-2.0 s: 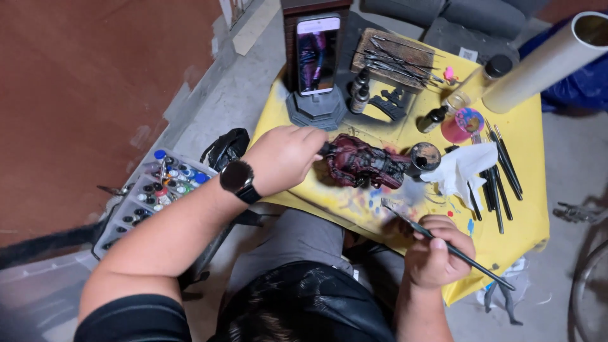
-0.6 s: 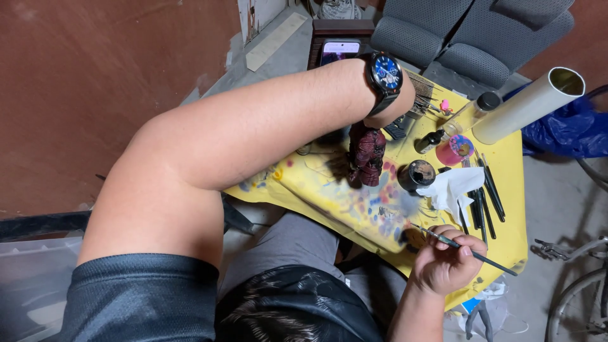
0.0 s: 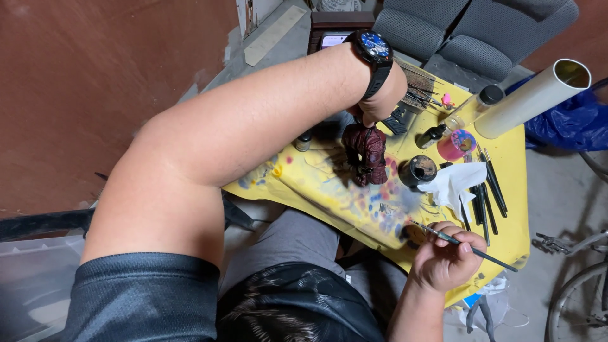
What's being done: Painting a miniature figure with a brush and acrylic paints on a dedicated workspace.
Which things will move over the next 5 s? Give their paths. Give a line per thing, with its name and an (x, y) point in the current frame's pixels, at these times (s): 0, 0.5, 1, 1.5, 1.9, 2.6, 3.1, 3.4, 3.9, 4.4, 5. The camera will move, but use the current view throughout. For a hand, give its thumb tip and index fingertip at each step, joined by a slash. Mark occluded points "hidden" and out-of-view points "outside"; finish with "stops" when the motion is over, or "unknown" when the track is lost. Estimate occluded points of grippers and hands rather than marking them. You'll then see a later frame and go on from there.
dark red and black figurine: (365, 152) (376, 143) (406, 166) (402, 176) (395, 169) (385, 163) (388, 168) (388, 168) (379, 152) (369, 138) (362, 142)
dark green-handled paintbrush: (461, 245) (463, 252) (474, 258) (475, 256) (470, 252) (463, 243) (433, 226) (434, 223) (452, 226) (450, 222) (449, 221)
left hand: (365, 111)/(373, 106) (366, 111)/(376, 114) (390, 144)/(393, 143) (389, 149)/(388, 146) (381, 135)/(384, 135) (370, 128)/(370, 124) (373, 134)/(373, 130) (372, 135)/(372, 131) (369, 121)/(367, 118) (377, 110)/(368, 110) (373, 114)/(368, 115)
right hand: (462, 243)/(456, 241) (463, 249)/(456, 246) (466, 256)/(463, 249) (466, 252)/(461, 247) (461, 248)/(456, 244) (451, 229)/(444, 226) (423, 207)/(419, 203) (424, 205)/(417, 201) (445, 214)/(437, 211) (445, 216)/(444, 214) (445, 214)/(443, 212)

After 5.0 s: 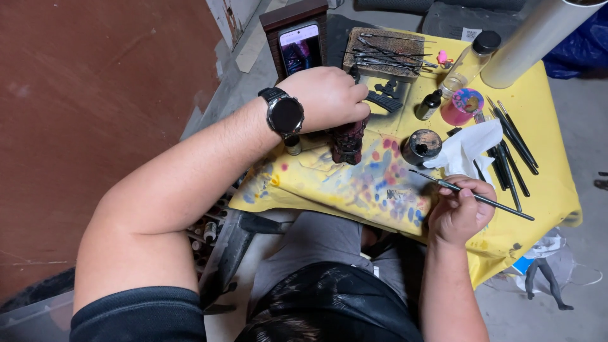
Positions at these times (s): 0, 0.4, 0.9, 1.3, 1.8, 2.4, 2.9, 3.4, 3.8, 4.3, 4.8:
left hand: (353, 103)/(347, 107) (360, 108)/(352, 110) (339, 107)/(352, 108) (337, 107)/(363, 103) (355, 121)/(361, 101) (349, 128)/(369, 105) (349, 127)/(368, 101) (346, 125)/(362, 105) (344, 119)/(357, 101) (336, 115)/(348, 95) (350, 126)/(362, 107)

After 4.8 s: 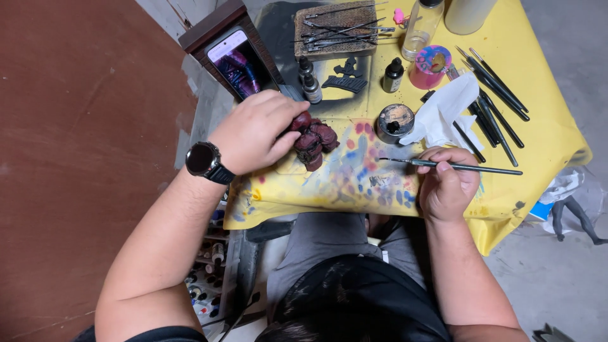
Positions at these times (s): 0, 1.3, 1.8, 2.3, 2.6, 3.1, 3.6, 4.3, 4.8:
dark red and black figurine: (313, 140) (314, 121) (300, 129) (298, 127) (311, 95) (325, 147) (326, 158) stops
left hand: (298, 132)/(307, 107) (306, 104)/(301, 88) (293, 96)/(275, 99) (294, 100)/(280, 102) (296, 67)/(293, 63) (318, 99)/(294, 106) (323, 115)/(314, 123) (304, 116)/(308, 107) (267, 167)/(247, 146)

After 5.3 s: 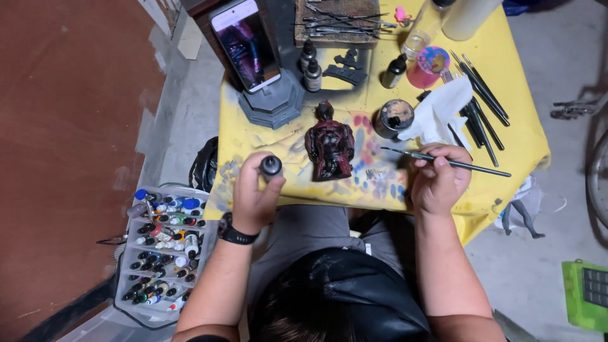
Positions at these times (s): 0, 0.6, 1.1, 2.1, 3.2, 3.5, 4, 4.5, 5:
dark green-handled paintbrush: (446, 161) (375, 199) (342, 199) (442, 159) (452, 163) (436, 175) (372, 189) stops
small black paint dropper bottle: (271, 168) (302, 207) (276, 185) (278, 174) (274, 176) (288, 190) (300, 180) stops
left hand: (284, 176)/(273, 158) (306, 218)/(308, 195) (282, 187)/(279, 174) (290, 174)/(278, 155) (277, 181)/(274, 164) (285, 196)/(280, 176) (297, 189)/(288, 171) stops
right hand: (438, 156)/(434, 153) (366, 204)/(357, 189) (327, 205)/(321, 189) (434, 144)/(429, 146) (442, 155)/(442, 153) (425, 169)/(428, 167) (355, 183)/(358, 181) stops

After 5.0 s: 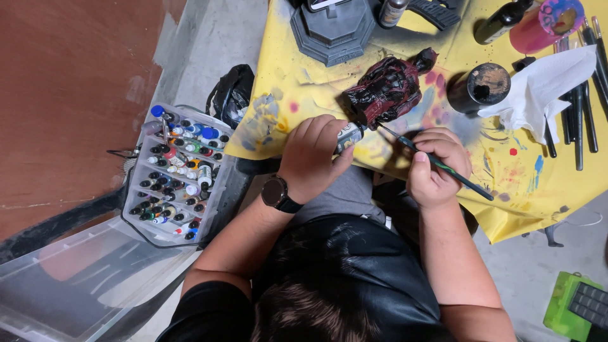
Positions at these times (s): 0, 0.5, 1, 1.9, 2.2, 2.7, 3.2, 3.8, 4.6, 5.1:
dark green-handled paintbrush: (435, 161) (434, 160) (431, 160) (432, 160) (426, 164) (415, 167) (419, 168) (415, 170) (410, 170) (416, 170)
small black paint dropper bottle: (350, 134) (351, 134) (351, 134) (349, 135) (337, 134) (314, 125) stops
left hand: (351, 144)/(343, 123) (351, 143)/(343, 123) (353, 145)/(345, 124) (350, 146)/(342, 124) (339, 144)/(333, 120) (316, 136)/(312, 110) stops
right hand: (419, 148)/(420, 148) (418, 147)/(419, 147) (412, 146)/(414, 145) (414, 147)/(416, 145) (406, 149)/(409, 148) (397, 155)/(401, 150) (404, 158)/(408, 152) (399, 160)/(402, 154) (392, 159)/(395, 152) (400, 161)/(405, 155)

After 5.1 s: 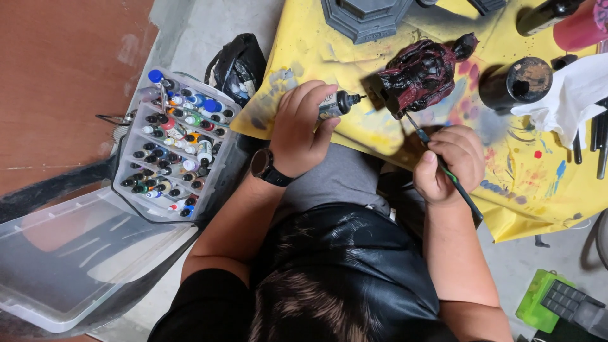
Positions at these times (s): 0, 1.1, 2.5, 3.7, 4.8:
dark green-handled paintbrush: (443, 164) (469, 167) (438, 167) (448, 165) (466, 171)
right hand: (427, 154)/(432, 147) (456, 154)/(457, 150) (422, 160)/(425, 152) (435, 157)/(436, 151) (452, 161)/(449, 152)

